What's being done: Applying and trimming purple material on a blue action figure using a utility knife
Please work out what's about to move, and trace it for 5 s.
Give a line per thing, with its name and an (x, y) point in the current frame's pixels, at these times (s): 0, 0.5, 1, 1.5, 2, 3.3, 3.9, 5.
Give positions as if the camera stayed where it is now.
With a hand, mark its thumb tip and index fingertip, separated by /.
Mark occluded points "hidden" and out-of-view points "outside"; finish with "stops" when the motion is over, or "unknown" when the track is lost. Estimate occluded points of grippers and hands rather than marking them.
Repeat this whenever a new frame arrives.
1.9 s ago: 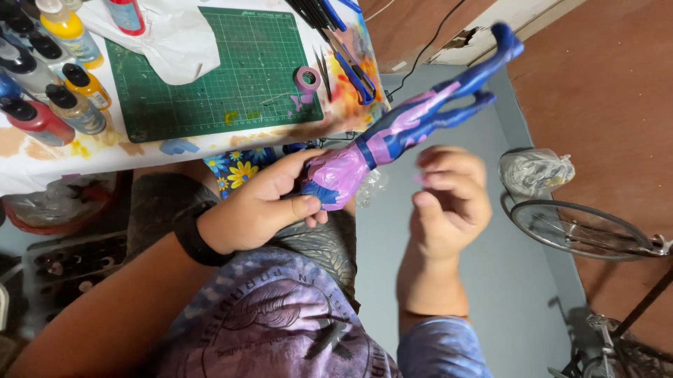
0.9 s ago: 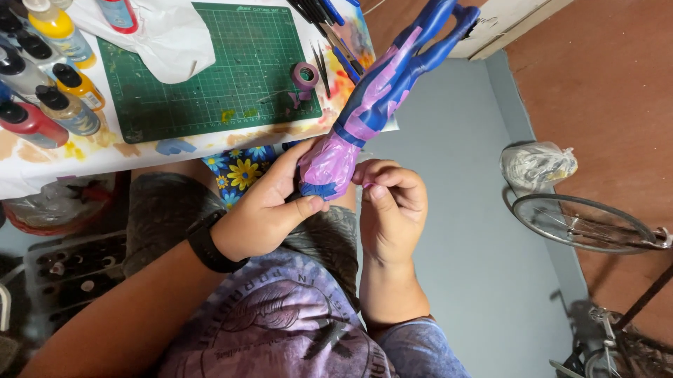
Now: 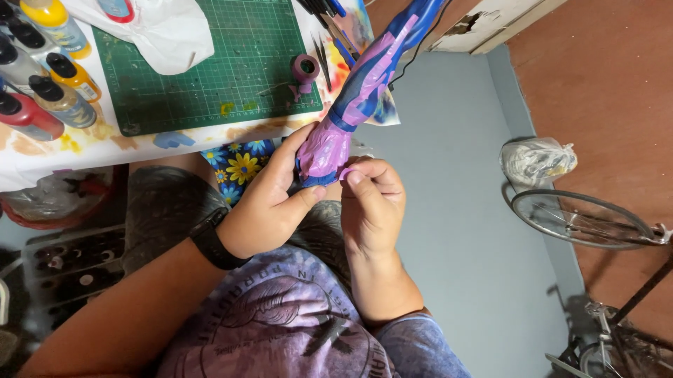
blue action figure with purple masking: (345, 117) (346, 118) (347, 118) (352, 124) (355, 130) (358, 135) (367, 138) (359, 131)
left hand: (324, 187)/(318, 121) (326, 189)/(319, 124) (325, 188)/(320, 124) (325, 187)/(330, 127) (325, 189)/(331, 136) (325, 191)/(332, 137) (330, 197)/(334, 144) (323, 186)/(329, 139)
right hand: (353, 175)/(354, 174) (351, 174)/(354, 174) (350, 174)/(355, 173) (352, 168)/(352, 169) (345, 172)/(345, 172) (342, 175)/(342, 176) (343, 179)/(367, 161) (329, 191)/(351, 154)

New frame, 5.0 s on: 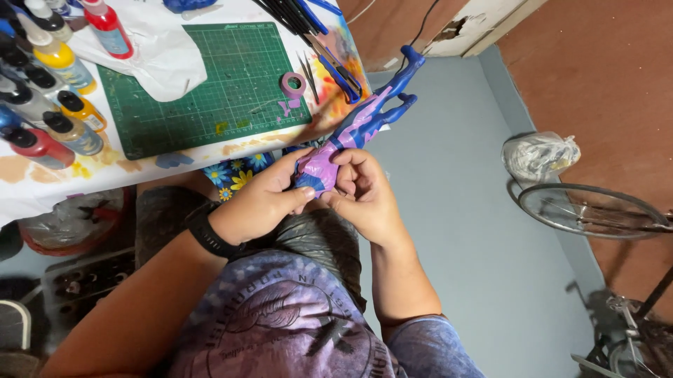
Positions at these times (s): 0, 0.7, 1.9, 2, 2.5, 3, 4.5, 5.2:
blue action figure with purple masking: (345, 138) (346, 161) (308, 173) (308, 173) (309, 176) (311, 178) (306, 176) (305, 173)
left hand: (315, 191)/(318, 148) (260, 146)/(297, 135) (302, 155)/(306, 124) (302, 155)/(307, 122) (300, 156)/(305, 117) (305, 162)/(307, 124) (299, 157)/(298, 124) (294, 147)/(295, 111)
right hand: (322, 196)/(340, 159) (338, 176)/(352, 137) (299, 214)/(323, 164) (297, 213)/(319, 162) (297, 214)/(321, 163) (300, 212)/(324, 164) (296, 203)/(312, 159) (296, 196)/(320, 156)

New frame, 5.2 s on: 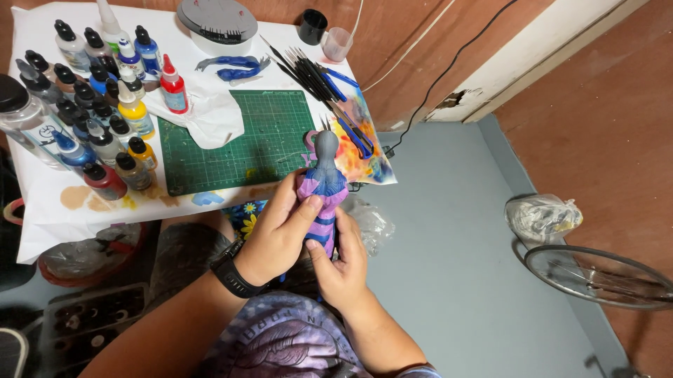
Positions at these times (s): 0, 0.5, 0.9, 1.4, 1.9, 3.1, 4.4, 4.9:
left hand: (316, 196)/(319, 167) (322, 203)/(314, 171) (322, 205)/(310, 174) (323, 208)/(312, 176) (322, 212)/(314, 175) (289, 200)/(285, 190) (293, 205)/(285, 198) (284, 208)/(286, 202)
right hand: (311, 240)/(336, 205) (312, 241)/(335, 203) (310, 242)/(331, 201) (308, 241)/(329, 197) (314, 243)/(334, 203) (328, 236)/(330, 197) (329, 234)/(326, 198) (322, 242)/(320, 208)

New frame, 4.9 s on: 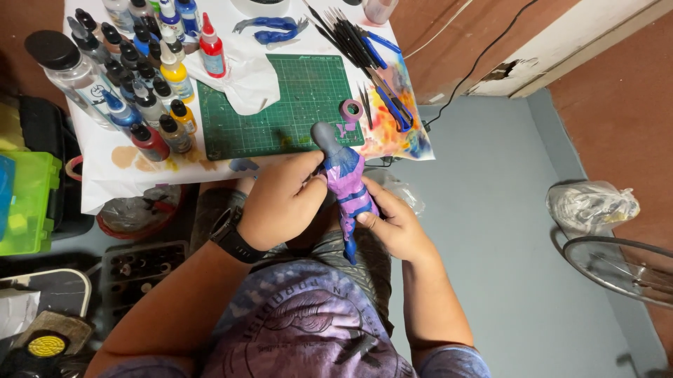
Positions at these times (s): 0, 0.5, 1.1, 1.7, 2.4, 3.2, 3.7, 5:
left hand: (319, 176)/(321, 170) (326, 176)/(320, 178) (323, 171)/(328, 161) (327, 169)/(329, 166) (328, 175)/(325, 166) (341, 190)/(335, 169) (345, 195)/(339, 165) (350, 212)/(355, 157)
right hand: (355, 213)/(355, 178) (358, 213)/(361, 178) (356, 207)/(366, 170) (355, 209)/(367, 174) (356, 213)/(363, 176) (357, 217)/(359, 180) (358, 220)/(361, 178) (352, 215)/(345, 203)

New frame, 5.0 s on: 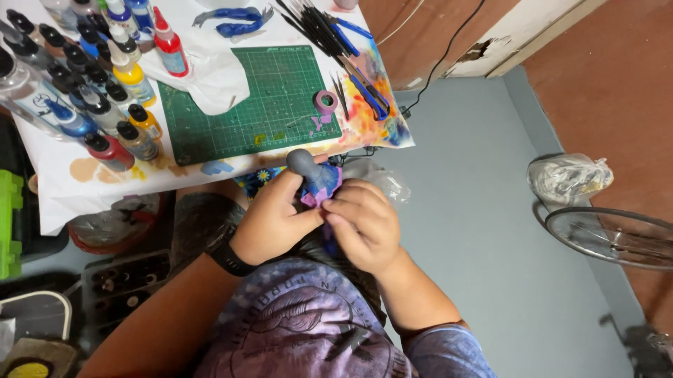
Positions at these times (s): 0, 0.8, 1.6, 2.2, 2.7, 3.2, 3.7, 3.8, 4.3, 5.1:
blue action figure with purple masking: (321, 194) (307, 180) (342, 162) (336, 151) (304, 128) (304, 127) (307, 131) (308, 131) (307, 134) (310, 136)
blue utility knife: (367, 92) (413, 90) (375, 177) (379, 129) (402, 182) (423, 208) (421, 235) (405, 237) (375, 259) (366, 257)
left hand: (329, 208)/(330, 152) (304, 200)/(284, 139) (349, 204)/(299, 154) (331, 191)/(336, 157) (304, 162)/(311, 141) (303, 157)/(314, 139) (309, 167)/(319, 145) (312, 168)/(314, 141) (313, 170)/(327, 152) (315, 172)/(326, 151)
right hand: (330, 213)/(322, 201) (403, 115)/(408, 109) (379, 176)/(369, 151) (360, 149)/(361, 122) (416, 177)/(413, 165) (418, 209)/(430, 166) (416, 253)/(420, 213) (395, 251)/(416, 211) (370, 257)/(384, 240) (360, 255)/(374, 236)

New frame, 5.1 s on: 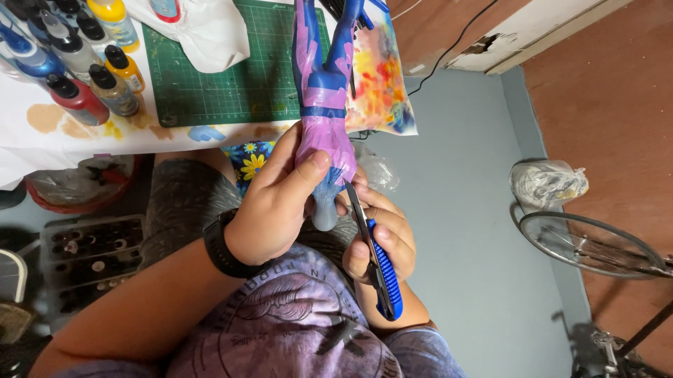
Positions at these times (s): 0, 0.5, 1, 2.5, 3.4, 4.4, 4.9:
blue utility knife: (374, 253) (365, 249) (362, 248) (362, 252) (381, 253) (384, 252) (393, 253)
left hand: (325, 153)/(338, 130) (318, 146)/(330, 128) (317, 142)/(331, 128) (314, 141)/(329, 132) (320, 145)/(338, 123) (329, 150)/(344, 135) (327, 152)/(345, 134)
right hand: (363, 249)/(383, 231) (353, 243)/(371, 225) (350, 238)/(367, 225) (351, 246)/(368, 232) (371, 247)/(389, 233) (375, 243)/(390, 230) (381, 246)/(400, 228)

